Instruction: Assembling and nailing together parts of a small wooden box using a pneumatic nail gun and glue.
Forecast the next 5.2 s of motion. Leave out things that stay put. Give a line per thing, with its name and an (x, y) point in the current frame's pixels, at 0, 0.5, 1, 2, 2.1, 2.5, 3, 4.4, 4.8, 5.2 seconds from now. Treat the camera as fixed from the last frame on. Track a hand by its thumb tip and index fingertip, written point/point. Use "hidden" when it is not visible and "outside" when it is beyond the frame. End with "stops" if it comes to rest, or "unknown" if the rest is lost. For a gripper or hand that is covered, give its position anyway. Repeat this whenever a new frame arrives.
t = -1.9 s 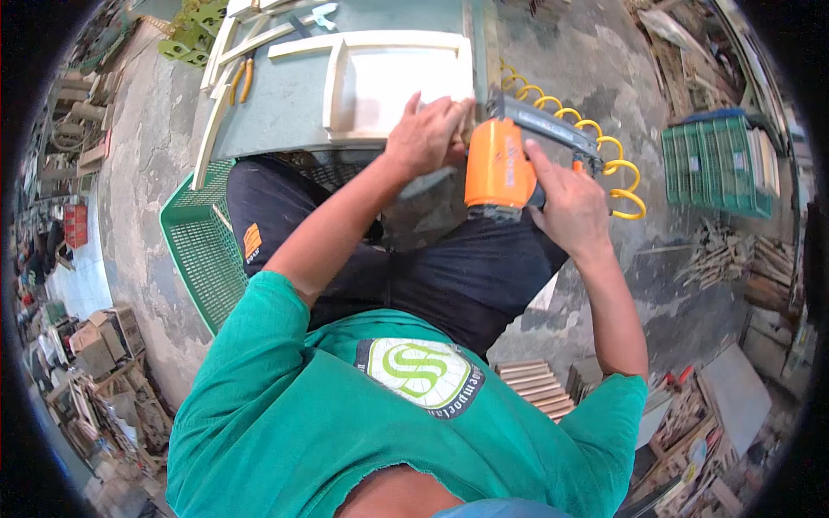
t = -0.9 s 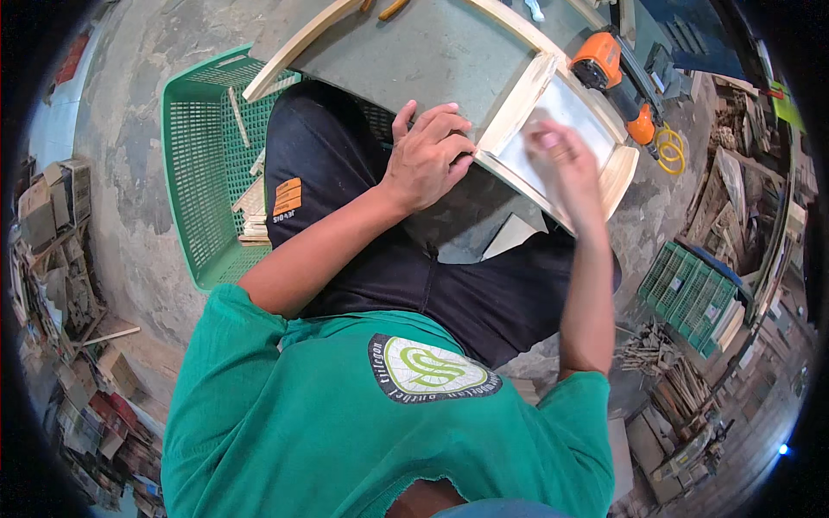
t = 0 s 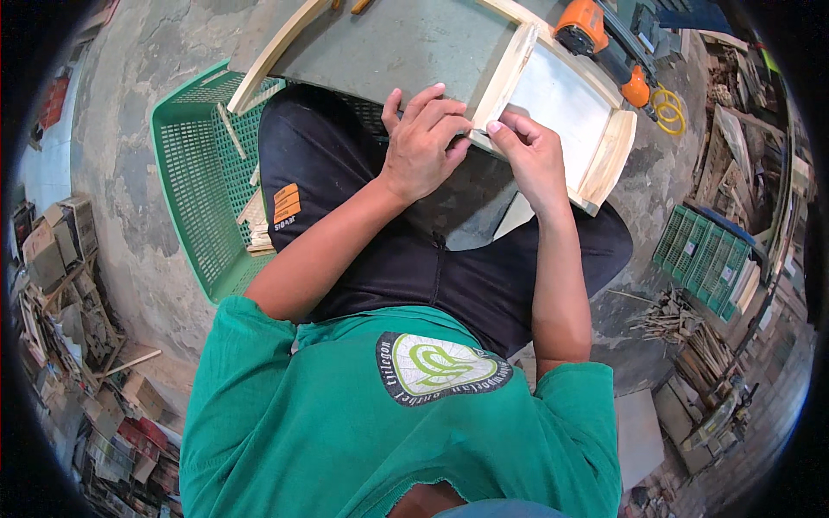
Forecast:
orange pneumatic nail gun: (606, 49) (606, 49) (606, 49) (601, 40) (612, 46) (616, 222) (478, 204) (473, 192) (508, 227) (665, 133)
left hand: (460, 143)/(465, 134) (457, 138)/(461, 133) (454, 137)/(458, 130) (447, 131)/(455, 119) (446, 134)/(458, 116) (446, 125)/(472, 77) (459, 117)/(502, 87) (453, 117)/(498, 87) (456, 121)/(498, 85) (519, 76)/(488, 33)
right hand: (491, 125)/(487, 118) (489, 122)/(487, 115) (484, 122)/(483, 115) (598, 68)/(605, 26) (611, 74)/(618, 32) (590, 265)/(638, 210) (480, 239)/(483, 192) (481, 224)/(475, 185) (512, 261)/(513, 219) (650, 171)/(681, 121)

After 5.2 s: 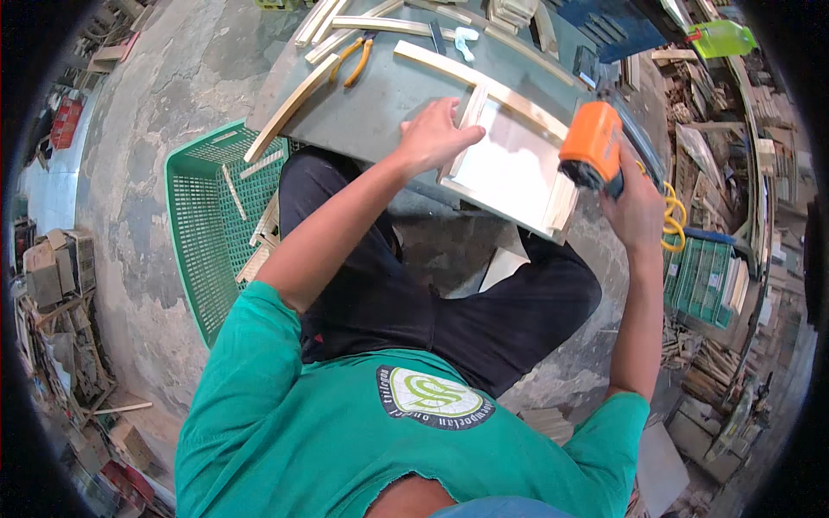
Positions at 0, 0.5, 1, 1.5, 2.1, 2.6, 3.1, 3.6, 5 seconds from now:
orange pneumatic nail gun: (609, 153) (541, 77) stops
wooden box frame with white panel: (508, 158) (506, 157) (508, 163) (509, 157) (527, 213) (521, 275) (517, 273) (516, 272) (492, 154)
left hand: (477, 131)/(452, 100) (471, 119)/(457, 103) (472, 103)/(456, 85) (513, 110)/(511, 106) (466, 158)/(462, 134) (480, 220)/(470, 175) (473, 221)/(467, 173) (474, 229)/(467, 180) (461, 212)/(460, 215)
right hand: (601, 189)/(616, 136) (544, 101)/(544, 65) (539, 96)/(550, 65) (457, 222)/(482, 196) (541, 254)/(562, 235) (554, 291)/(572, 262) (553, 292)/(565, 269) (553, 293)/(565, 267) (509, 114)/(512, 109)

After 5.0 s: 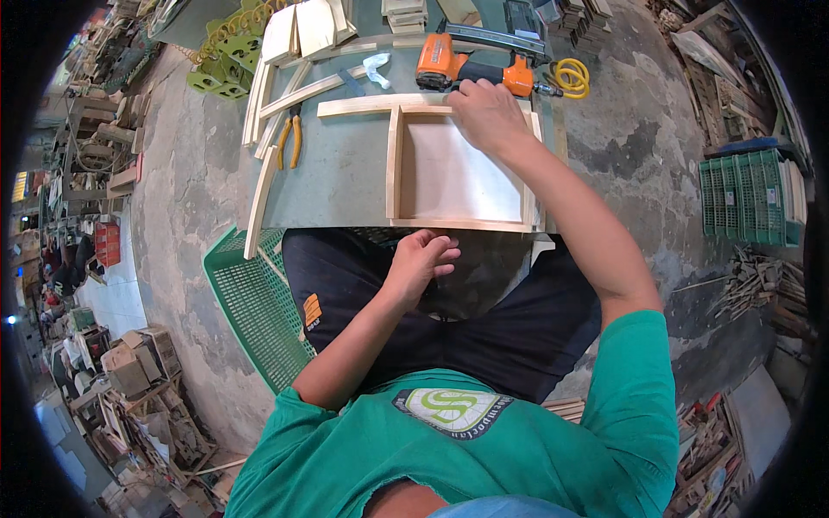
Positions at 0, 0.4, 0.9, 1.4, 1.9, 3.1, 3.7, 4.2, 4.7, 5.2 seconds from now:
orange pneumatic nail gun: (473, 67) (473, 67) (473, 67) (473, 67) (473, 67) (473, 67) (473, 67) (473, 67) (475, 65) (520, 62)
left hand: (446, 236)/(452, 237) (377, 177)/(373, 168) (393, 159)/(394, 150) (393, 156)/(396, 152) (391, 123)/(395, 120) (501, 227)/(507, 209) (504, 222)/(508, 201) (511, 223)/(532, 174) (508, 229)/(538, 189) (507, 228)/(537, 188)
right hand: (462, 114)/(464, 107) (530, 196)/(548, 162) (522, 236)/(537, 196) (523, 235)/(542, 198) (505, 202)/(524, 175) (562, 232)/(563, 223) (524, 228)/(534, 214) (524, 225)/(531, 213) (488, 81)/(487, 47) (535, 99)/(522, 54)

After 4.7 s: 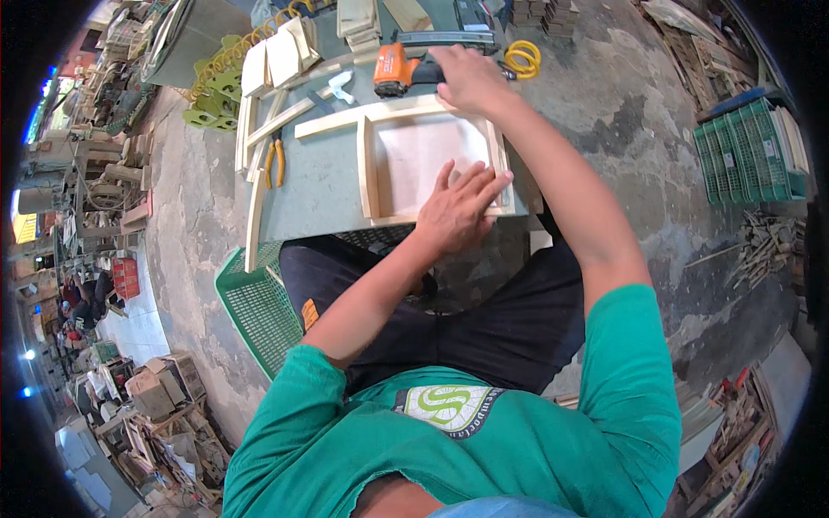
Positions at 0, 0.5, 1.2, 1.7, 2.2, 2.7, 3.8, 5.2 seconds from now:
orange pneumatic nail gun: (427, 67) (465, 55) (542, 270) (537, 263) (537, 263) (538, 266) (577, 200) (427, 71)
left hand: (485, 218)/(506, 173) (484, 217)/(505, 173) (486, 202)/(504, 160) (488, 201)/(501, 160) (487, 201)/(500, 159) (488, 201)/(500, 160) (503, 206)/(506, 165) (397, 228)/(391, 221)
right hand: (444, 79)/(437, 48) (487, 87)/(467, 47) (559, 280)/(538, 251) (555, 279)/(533, 248) (556, 276)/(534, 247) (554, 275)/(534, 249) (582, 235)/(569, 175) (398, 207)/(407, 205)

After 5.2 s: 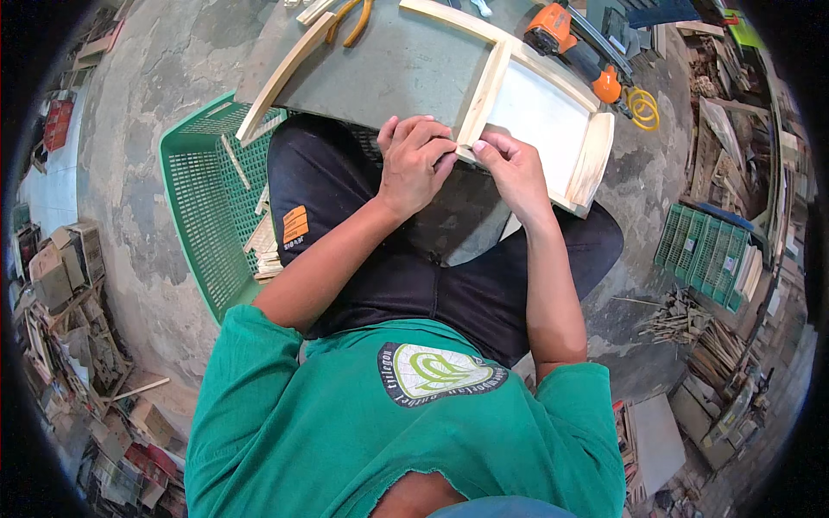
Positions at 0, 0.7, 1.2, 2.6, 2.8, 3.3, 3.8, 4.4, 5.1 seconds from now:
orange pneumatic nail gun: (578, 49) (578, 49) (578, 49) (575, 43) (590, 46) (566, 244) (471, 226) stops
left hand: (449, 159)/(451, 151) (443, 155)/(450, 143) (440, 152)/(445, 144) (433, 152)/(473, 110) (435, 152)/(473, 109) (439, 142)/(480, 101) (446, 139)/(481, 100) stops
right hand: (475, 144)/(473, 143) (470, 140)/(467, 135) (468, 138)/(465, 133) (567, 69)/(571, 30) (587, 70)/(592, 31) (544, 279)/(577, 220) (481, 249)/(471, 208) (479, 242)/(471, 204) (482, 239)/(469, 202)

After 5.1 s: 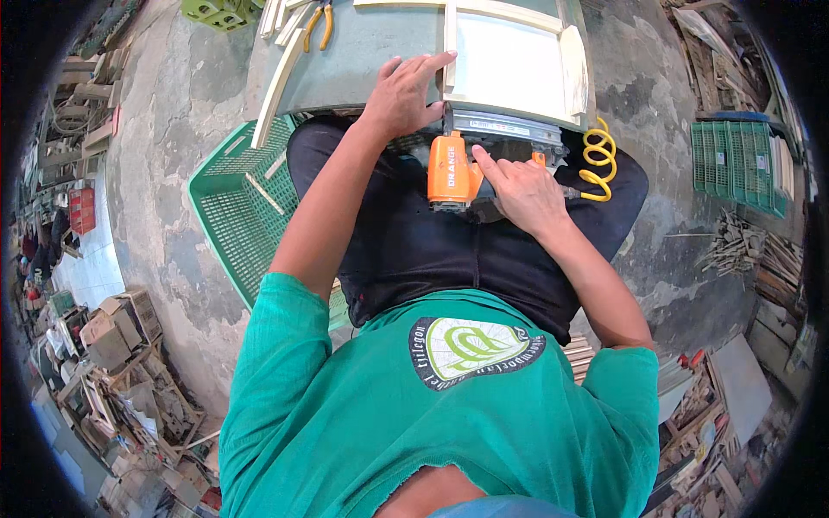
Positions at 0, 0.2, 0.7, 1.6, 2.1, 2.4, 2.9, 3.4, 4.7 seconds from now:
orange pneumatic nail gun: (484, 163) (483, 165) (537, 166) outside outside stops
wooden box frame with white panel: (510, 62) (509, 64) (513, 56) (505, 62) (508, 62) (508, 62) (508, 62) (508, 62) (486, 38)
thin wooden strip: outside outside outside outside outside outside outside outside (473, 90)
left hand: (439, 103)/(451, 54) (438, 104)/(449, 55) (441, 103)/(451, 55) (447, 119)/(460, 67) (384, 23)/(381, 13) outside outside (274, 12)/(263, 20) (412, 105)/(395, 96)
right hand: (503, 182)/(477, 148) (502, 181)/(476, 150) (548, 203)/(538, 140) (515, 6)/outside (582, 50)/(593, 31) (610, 105)/(606, 98) (589, 92)/(581, 89) (562, 73)/(569, 73) (546, 74)/(564, 66)

